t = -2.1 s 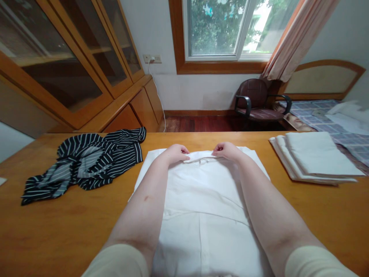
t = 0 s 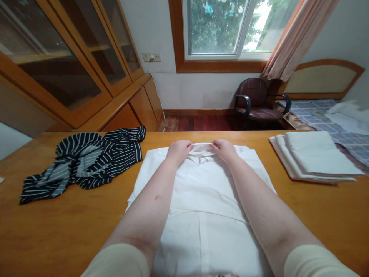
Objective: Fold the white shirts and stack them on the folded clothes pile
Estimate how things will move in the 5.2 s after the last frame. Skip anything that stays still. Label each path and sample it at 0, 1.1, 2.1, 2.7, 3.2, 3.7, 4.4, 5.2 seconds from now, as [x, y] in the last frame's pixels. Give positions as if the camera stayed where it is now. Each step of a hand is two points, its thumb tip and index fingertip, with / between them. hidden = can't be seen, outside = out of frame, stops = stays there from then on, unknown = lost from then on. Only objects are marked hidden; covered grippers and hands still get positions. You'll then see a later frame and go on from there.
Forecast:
left hand: [193, 146]/[192, 148] [183, 142]/[184, 141] [181, 142]/[181, 138] [182, 145]/[182, 142] [180, 147]/[182, 147] [183, 146]/[181, 145] [186, 145]/[188, 144] [190, 150]/[190, 149]
right hand: [211, 145]/[212, 147] [217, 141]/[218, 144] [210, 150]/[209, 142] [213, 145]/[214, 138] [215, 144]/[214, 141] [201, 155]/[200, 150] [196, 151]/[197, 141] [197, 149]/[197, 152]

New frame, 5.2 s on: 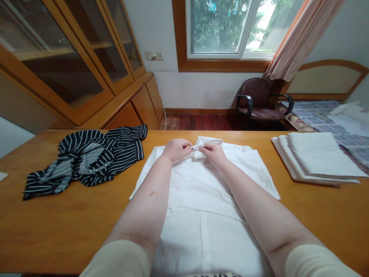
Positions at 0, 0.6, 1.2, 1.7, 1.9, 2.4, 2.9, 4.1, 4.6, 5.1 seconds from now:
left hand: [192, 149]/[192, 148] [194, 151]/[193, 152] [196, 150]/[195, 147] [195, 148]/[198, 147] [193, 148]/[195, 149] [198, 151]/[198, 146] [190, 145]/[191, 145] [191, 143]/[192, 146] [188, 143]/[190, 136] [207, 148]/[209, 143]
right hand: [199, 149]/[199, 151] [199, 147]/[203, 154] [197, 148]/[202, 153] [201, 145]/[203, 152] [201, 145]/[204, 152] [198, 147]/[197, 150] [204, 144]/[200, 143] [211, 143]/[212, 146] [222, 140]/[218, 137] [217, 143]/[216, 138]

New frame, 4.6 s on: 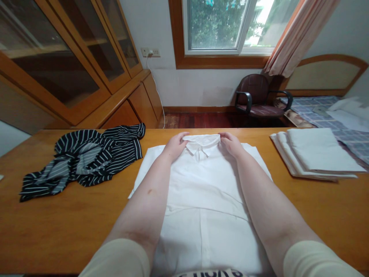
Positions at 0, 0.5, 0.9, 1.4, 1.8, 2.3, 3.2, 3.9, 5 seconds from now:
left hand: [187, 141]/[189, 134] [206, 146]/[208, 141] [212, 149]/[212, 153] [214, 157]/[210, 158] [211, 149]/[211, 148] [185, 140]/[184, 135] [191, 145]/[192, 141] [194, 144]/[198, 143] [203, 150]/[200, 147]
right hand: [221, 138]/[217, 134] [215, 140]/[214, 135] [214, 140]/[211, 142] [213, 149]/[218, 152] [215, 152]/[214, 147] [217, 137]/[223, 142] [207, 150]/[205, 142] [202, 148]/[198, 145] [204, 144]/[203, 146]

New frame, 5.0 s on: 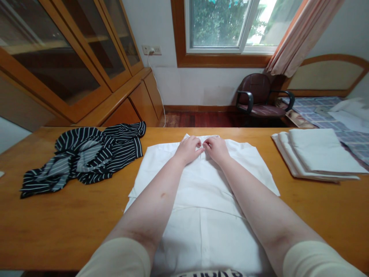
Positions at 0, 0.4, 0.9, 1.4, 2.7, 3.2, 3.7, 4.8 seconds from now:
left hand: [204, 149]/[201, 146] [202, 151]/[202, 143] [201, 149]/[202, 149] [204, 156]/[207, 150] [184, 139]/[183, 140] [192, 143]/[190, 133] [189, 137]/[189, 137] [188, 139]/[193, 133]
right hand: [205, 143]/[204, 145] [215, 140]/[211, 136] [209, 146]/[208, 138] [219, 140]/[220, 140] [207, 148]/[206, 143] [214, 139]/[220, 130] [218, 136]/[218, 138] [211, 140]/[208, 136]

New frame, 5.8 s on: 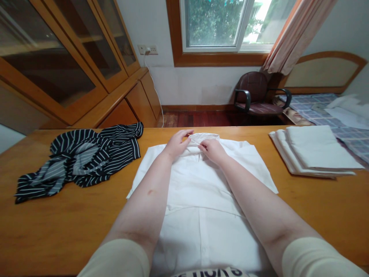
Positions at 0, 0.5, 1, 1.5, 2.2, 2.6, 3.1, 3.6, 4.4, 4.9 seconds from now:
left hand: [190, 138]/[193, 130] [190, 140]/[191, 132] [185, 138]/[189, 136] [197, 150]/[193, 143] [201, 153]/[197, 140] [198, 152]/[198, 142] [191, 140]/[191, 139] [197, 151]/[199, 146] [182, 140]/[182, 140] [183, 141]/[182, 139]
right hand: [199, 146]/[200, 149] [199, 146]/[200, 149] [200, 146]/[199, 146] [205, 142]/[207, 137] [209, 143]/[213, 133] [207, 144]/[207, 134] [203, 149]/[198, 149] [203, 150]/[201, 140] [217, 138]/[216, 137] [215, 138]/[217, 137]

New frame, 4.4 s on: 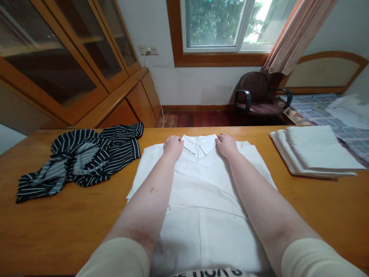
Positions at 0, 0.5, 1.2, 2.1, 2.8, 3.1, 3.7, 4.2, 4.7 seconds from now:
white collared button-up shirt: [201, 202] [201, 202] [201, 202] [201, 202] [201, 202] [201, 201] [200, 201] [200, 190] [201, 187]
left hand: [182, 141]/[182, 140] [183, 141]/[182, 139] [191, 144]/[190, 141] [180, 138]/[179, 140] [192, 148]/[174, 139] [189, 145]/[171, 138] [189, 143]/[179, 134] [190, 137]/[181, 128] unknown
right hand: [217, 138]/[216, 137] [215, 138]/[217, 137] [208, 143]/[206, 133] unknown

